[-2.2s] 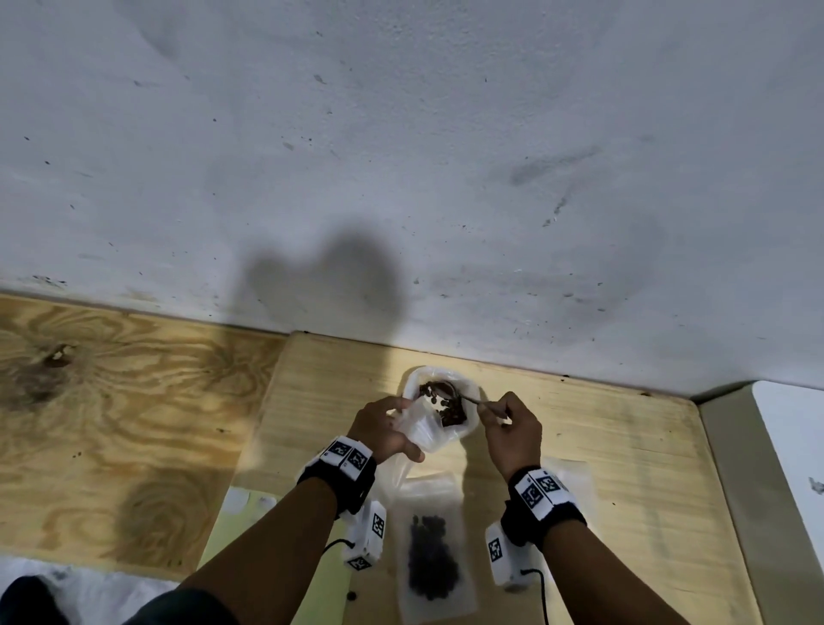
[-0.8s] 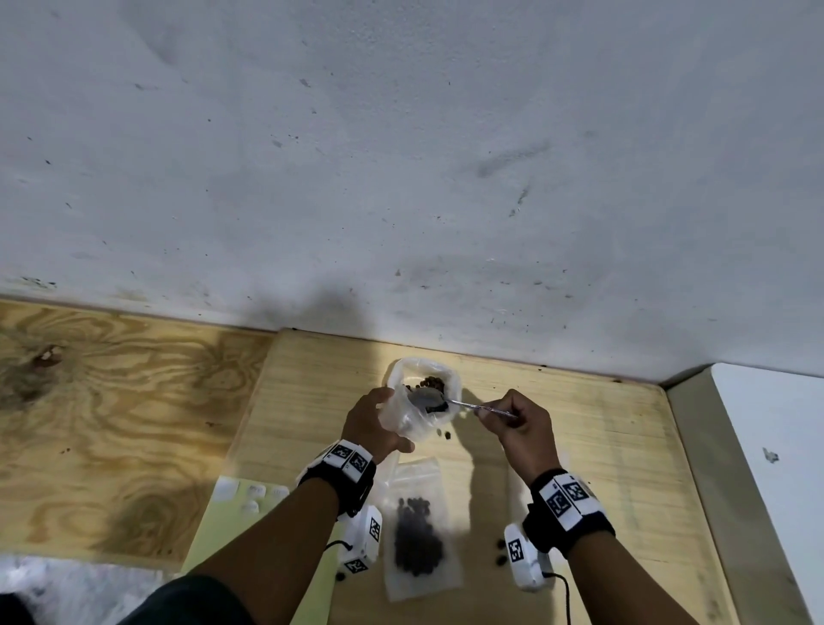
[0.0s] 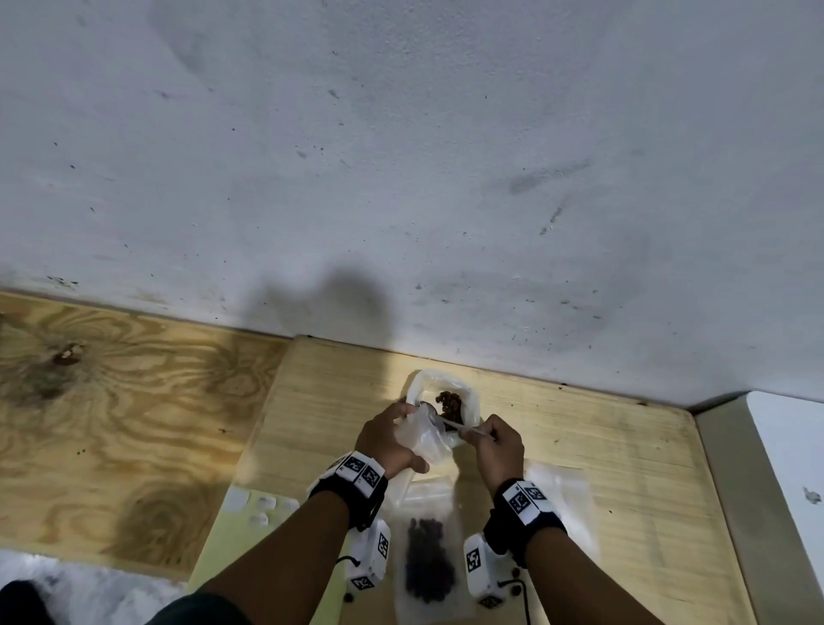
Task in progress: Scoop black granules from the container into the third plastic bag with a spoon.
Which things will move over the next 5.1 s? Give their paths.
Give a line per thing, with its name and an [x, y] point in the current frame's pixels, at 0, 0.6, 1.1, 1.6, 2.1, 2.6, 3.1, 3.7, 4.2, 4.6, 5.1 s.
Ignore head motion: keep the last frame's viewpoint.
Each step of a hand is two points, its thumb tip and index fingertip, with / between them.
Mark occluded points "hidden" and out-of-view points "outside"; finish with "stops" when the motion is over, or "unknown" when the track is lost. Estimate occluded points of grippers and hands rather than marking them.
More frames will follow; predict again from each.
metal spoon: [451, 423] [480, 410] [482, 425] [469, 411] [457, 422] [484, 406] [492, 416] hidden hidden hidden hidden
clear plastic zip bag: [412, 454] [413, 446] [412, 451] [419, 452] [417, 450] [414, 447] [411, 443] [432, 452] [443, 464] [448, 475] [444, 478]
left hand: [428, 471]/[415, 413] [429, 464]/[410, 409] [429, 470]/[408, 410] [431, 471]/[415, 412] [430, 470]/[415, 412] [435, 461]/[406, 401] [433, 460]/[401, 399] [456, 468]/[420, 392] [434, 409]/[423, 413] [448, 416]/[436, 429] [429, 414]/[435, 424]
right hand: [464, 433]/[482, 441] [508, 427]/[526, 435] [505, 437]/[521, 449] [488, 420]/[502, 430] [490, 439]/[482, 441] [516, 421]/[533, 433] [520, 422]/[534, 437] [449, 435]/[453, 428] [478, 421]/[486, 400] [465, 426]/[483, 439] [476, 420]/[492, 436]

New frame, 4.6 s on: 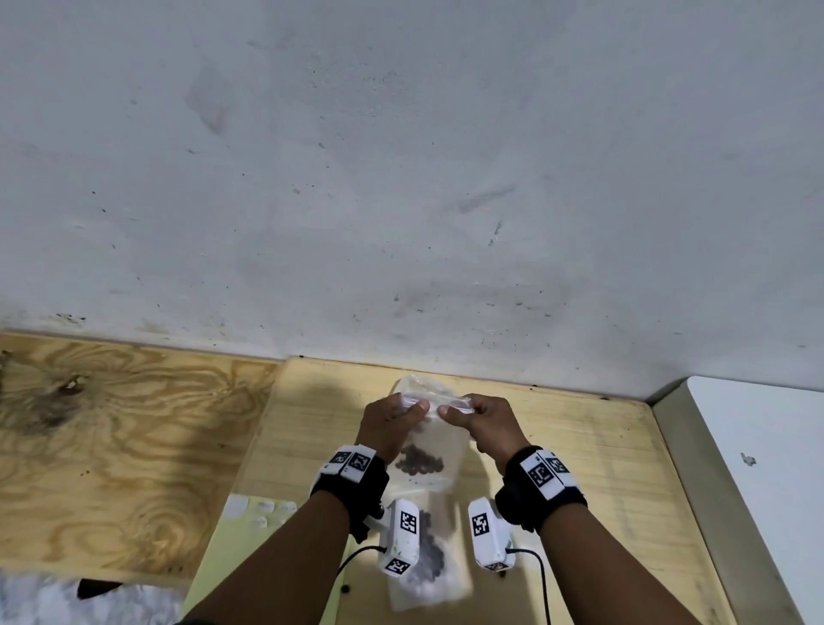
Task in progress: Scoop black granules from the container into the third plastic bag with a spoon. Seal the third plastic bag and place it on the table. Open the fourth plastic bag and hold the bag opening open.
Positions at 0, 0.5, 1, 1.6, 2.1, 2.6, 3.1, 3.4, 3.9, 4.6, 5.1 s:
clear plastic zip bag: [427, 446] [425, 450] [426, 519] [425, 529] stops
clear plastic zip bag: [543, 490] [543, 490] [543, 490] [543, 490] [543, 490] [549, 501] [508, 479] [445, 460] [422, 439] [434, 439] [406, 452]
left hand: [427, 402]/[418, 418] [411, 403]/[416, 413] [393, 479]/[392, 461] [402, 485]/[399, 465] [528, 495]/[515, 483] [527, 486]/[520, 471] [485, 458]/[504, 453] [445, 430]/[431, 433] [413, 427]/[411, 446] [441, 481]/[424, 431] [423, 464]/[400, 416]
right hand: [442, 410]/[457, 418] [451, 405]/[466, 417] [445, 499]/[447, 489] [466, 516]/[464, 501] [551, 505]/[576, 493] [576, 506]/[581, 500] [533, 473]/[527, 454] [464, 463]/[460, 444] [425, 439]/[431, 445] [459, 435]/[454, 431] [458, 428]/[454, 422]

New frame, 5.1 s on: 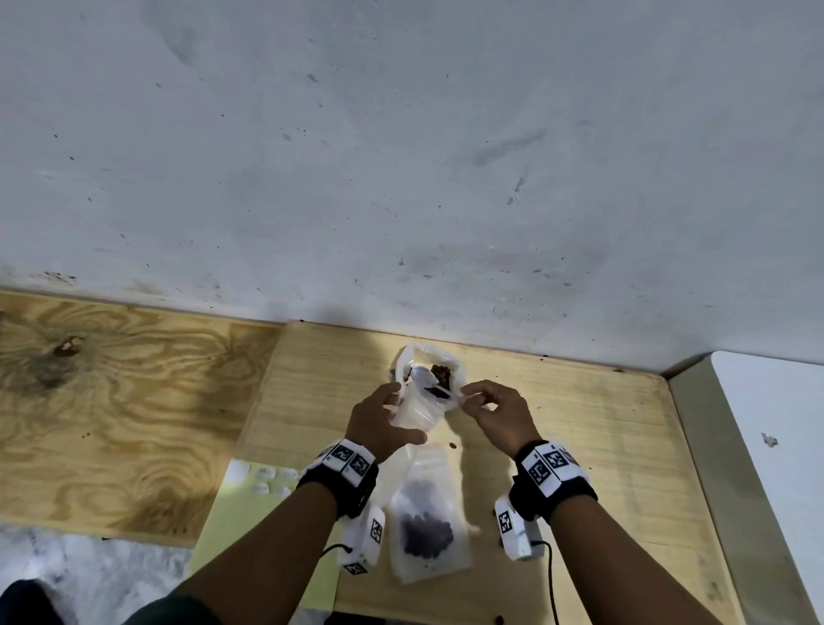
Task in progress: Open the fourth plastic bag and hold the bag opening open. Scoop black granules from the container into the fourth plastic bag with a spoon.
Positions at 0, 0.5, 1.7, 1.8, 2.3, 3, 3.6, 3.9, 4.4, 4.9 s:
metal spoon: [442, 388] [446, 394] [460, 389] [457, 394] [473, 375] [469, 364] [472, 392] [467, 403] [480, 382] [468, 366]
clear plastic zip bag: [409, 425] [407, 407] [404, 410] [404, 411] [394, 410] [408, 416] [401, 418] [408, 417] [398, 418] [405, 418]
left hand: [426, 438]/[404, 387] [429, 399]/[415, 373] [423, 413]/[402, 373] [424, 414]/[402, 373] [413, 410]/[402, 376] [430, 417]/[416, 379] [421, 421]/[403, 382] [427, 419]/[413, 379] [417, 419]/[408, 384] [426, 415]/[410, 379]
right hand: [465, 402]/[461, 396] [456, 396]/[465, 403] [471, 384]/[480, 388] [467, 388]/[475, 393] [486, 374]/[495, 375] [483, 362]/[494, 365] [480, 386]/[489, 390] [479, 398]/[490, 403] [494, 383]/[506, 381] [484, 363]/[495, 367]

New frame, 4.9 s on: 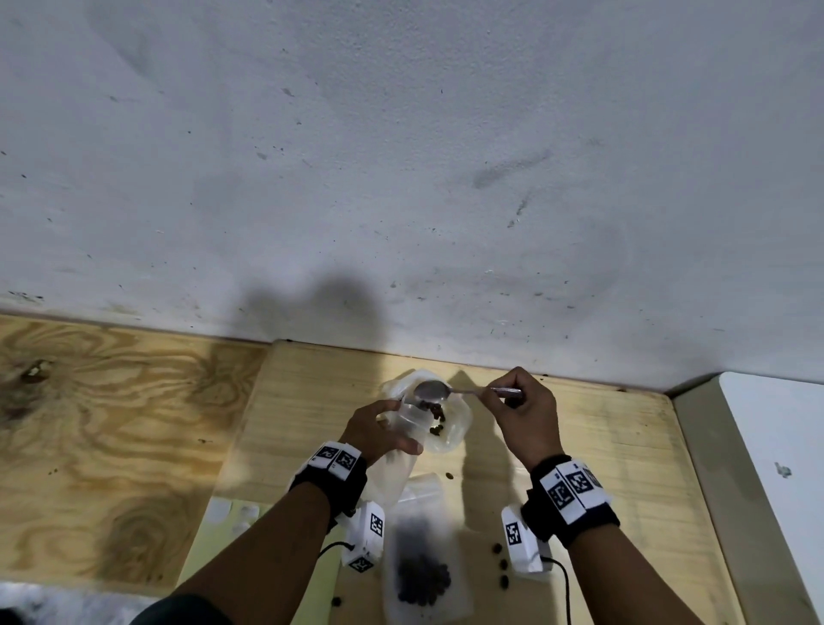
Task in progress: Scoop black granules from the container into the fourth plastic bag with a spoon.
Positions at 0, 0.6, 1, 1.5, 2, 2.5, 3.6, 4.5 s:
metal spoon: [465, 392] [475, 414] [463, 429] [480, 404] [459, 389] [461, 428] hidden [438, 421]
clear plastic zip bag: [398, 455] [391, 449] [398, 449] [397, 450] [401, 447] [401, 426] [434, 459] [427, 508]
left hand: [421, 450]/[403, 406] [400, 450]/[403, 418] [415, 448]/[414, 415] [421, 449]/[404, 401] [428, 448]/[404, 397] [428, 430]/[378, 373] [431, 416]/[415, 439] [406, 464]/[402, 446]
right hand: [482, 394]/[495, 399] [487, 413]/[498, 424] [464, 425]/[474, 433] [496, 409]/[509, 414] [473, 390]/[485, 394] [466, 437]/[474, 441] [455, 425]/[458, 423] [453, 483]/[461, 481]

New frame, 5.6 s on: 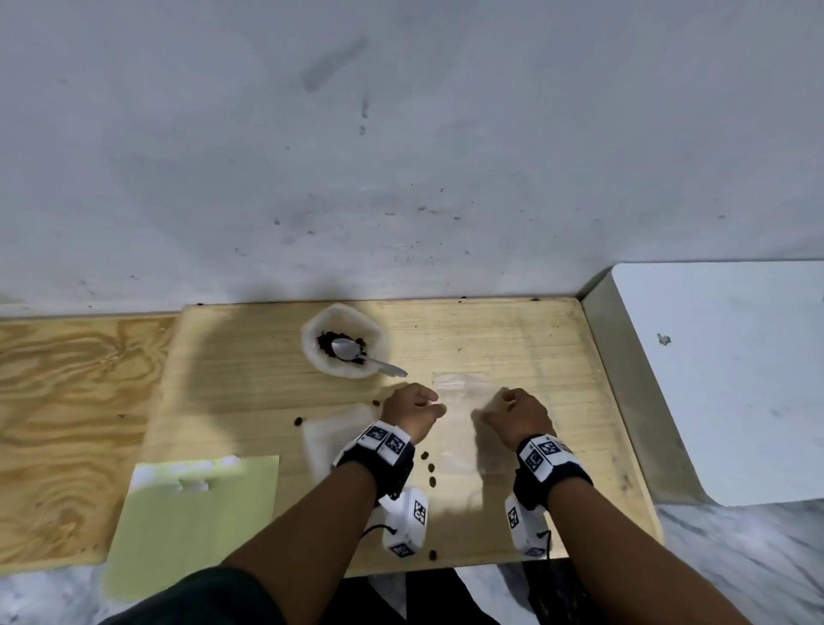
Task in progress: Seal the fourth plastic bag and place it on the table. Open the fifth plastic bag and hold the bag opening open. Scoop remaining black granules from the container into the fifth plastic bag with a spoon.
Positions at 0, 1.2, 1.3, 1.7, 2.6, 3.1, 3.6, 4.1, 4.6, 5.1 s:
metal spoon: [366, 358] [366, 358] [366, 358] [366, 358] [366, 358] [366, 358] [366, 358] [366, 358] [371, 360] [380, 327]
clear plastic zip bag: [465, 421] [419, 385] [391, 385] [316, 371] [325, 365] [331, 367] [326, 375] [332, 387] [288, 376] [300, 348]
left hand: [444, 409]/[438, 403] [396, 375]/[413, 378] [370, 374]/[386, 375] [341, 371]/[324, 382] [325, 355]/[332, 370] [323, 366]/[300, 388] [354, 418]/[326, 363] [340, 413]/[334, 378] [315, 354]/[304, 344] [322, 341]/[308, 328]
right hand: [478, 411]/[503, 397] [436, 385]/[432, 367] [404, 409]/[405, 404] [333, 396]/[336, 383] [347, 360]/[350, 366] [369, 356]/[378, 359] [361, 359]/[367, 355] [375, 377]/[357, 371] [376, 361]/[403, 355] [388, 327]/[401, 336]

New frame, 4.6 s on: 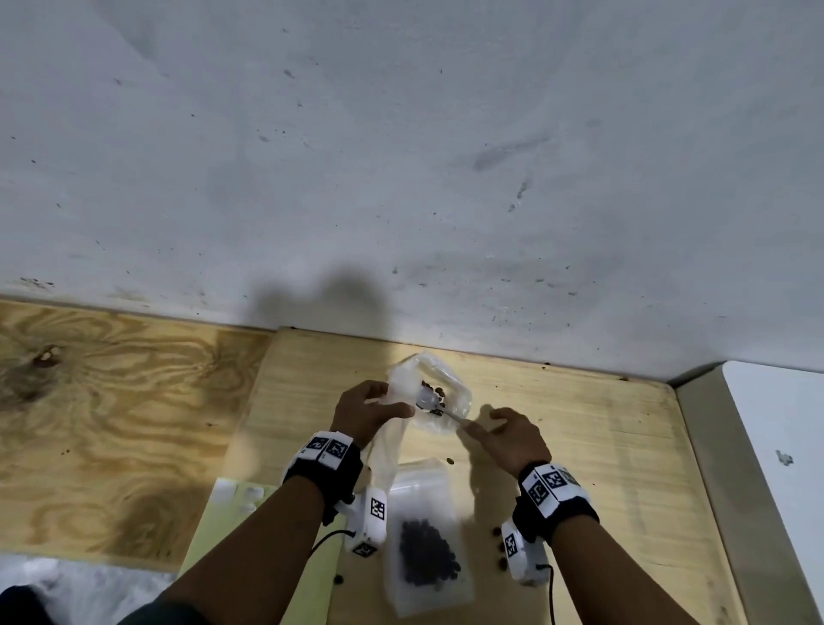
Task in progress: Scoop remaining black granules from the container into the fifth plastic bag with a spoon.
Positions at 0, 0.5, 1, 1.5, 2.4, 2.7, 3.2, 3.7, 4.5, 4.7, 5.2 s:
metal spoon: [451, 415] [467, 384] [469, 391] [464, 412] [481, 388] [465, 385] [477, 388] [479, 391] [468, 402] [482, 396] [459, 385]
clear plastic zip bag: [390, 429] [399, 402] [400, 414] [406, 419] [396, 418] [404, 417] [406, 422] [397, 406] [398, 411] [396, 411] [403, 411]
left hand: [415, 409]/[396, 391] [415, 393]/[400, 375] [422, 412]/[409, 380] [420, 420]/[411, 385] [410, 419]/[403, 383] [423, 425]/[416, 386] [420, 424]/[414, 382] [399, 405]/[408, 380] [400, 410]/[412, 382] stops
right hand: [464, 422]/[486, 418] [481, 389]/[494, 402] [480, 397]/[491, 407] [462, 413]/[476, 426] [496, 392]/[508, 404] [472, 388]/[490, 394] [485, 388]/[499, 398] [492, 396]/[504, 408] [471, 411]/[500, 419] [495, 406]/[515, 413] [470, 386]/[489, 393]

